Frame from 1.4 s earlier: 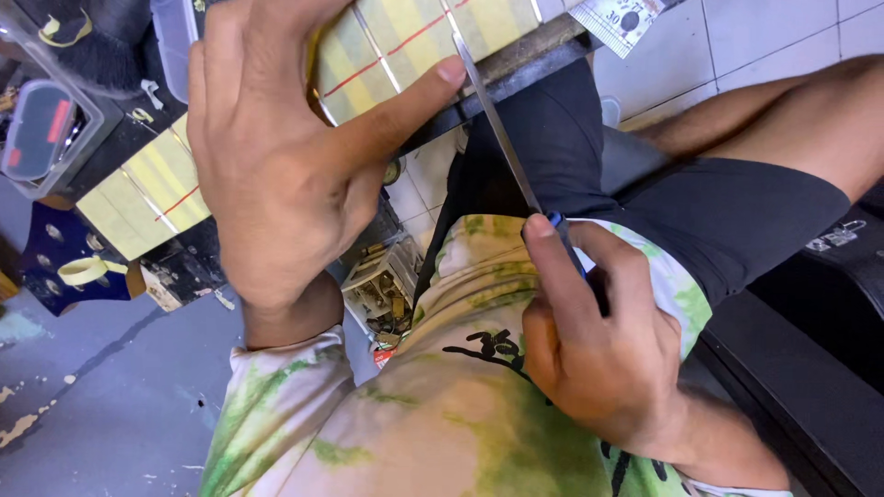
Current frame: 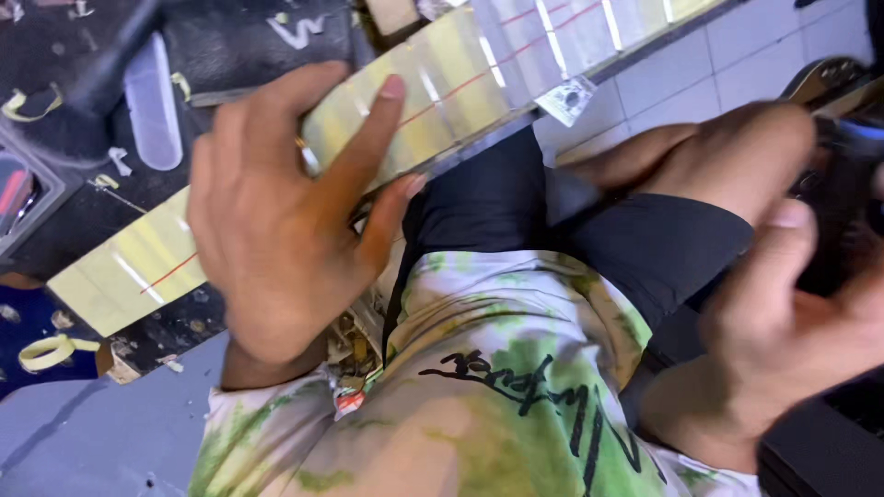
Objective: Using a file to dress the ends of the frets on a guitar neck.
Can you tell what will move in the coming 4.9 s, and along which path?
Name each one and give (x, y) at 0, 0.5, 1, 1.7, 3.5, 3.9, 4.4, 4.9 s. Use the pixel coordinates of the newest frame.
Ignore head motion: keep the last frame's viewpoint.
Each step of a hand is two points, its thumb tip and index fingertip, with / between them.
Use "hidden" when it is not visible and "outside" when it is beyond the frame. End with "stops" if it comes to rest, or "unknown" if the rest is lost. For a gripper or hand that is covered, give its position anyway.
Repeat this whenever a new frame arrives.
metal fret file with black and blue handle: (854, 145) (818, 157) (699, 122) (680, 113) (595, 97) (592, 111) (562, 123) (548, 103)
left hand: (411, 157)/(393, 94) (464, 166)/(394, 31) unknown
right hand: (799, 204)/(869, 169) (745, 203)/(792, 163) (661, 156)/(683, 124) (648, 149)/(666, 113) (592, 125)/(590, 88) (576, 126)/(577, 112) (565, 108)/(565, 100) (560, 94)/(559, 67)

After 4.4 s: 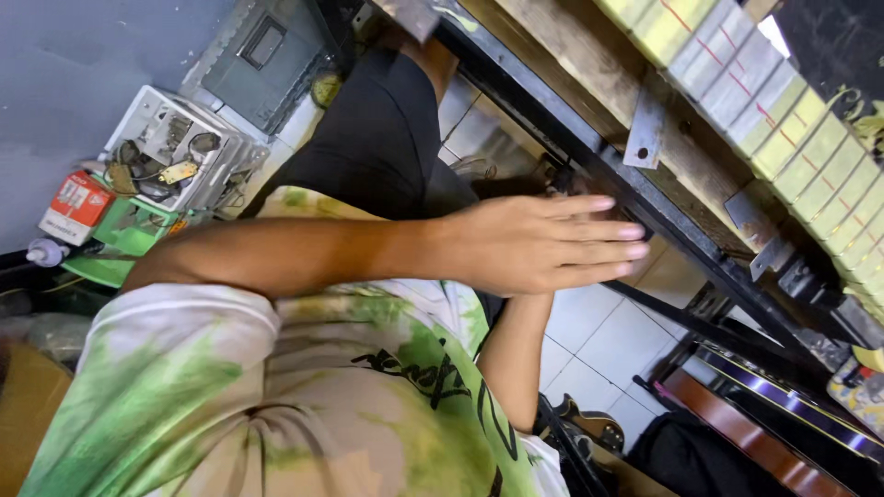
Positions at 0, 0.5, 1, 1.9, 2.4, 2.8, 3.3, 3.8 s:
metal fret file with black and blue handle: (561, 178) (565, 159) (573, 175) outside outside outside stops
left hand: (582, 260)/(633, 269) (414, 187)/(443, 178) (379, 152)/(405, 146) outside outside outside outside outside
right hand: (558, 191)/(564, 186) (562, 182)/(578, 167) (574, 192)/(596, 178) (792, 143)/(849, 116) outside outside outside outside

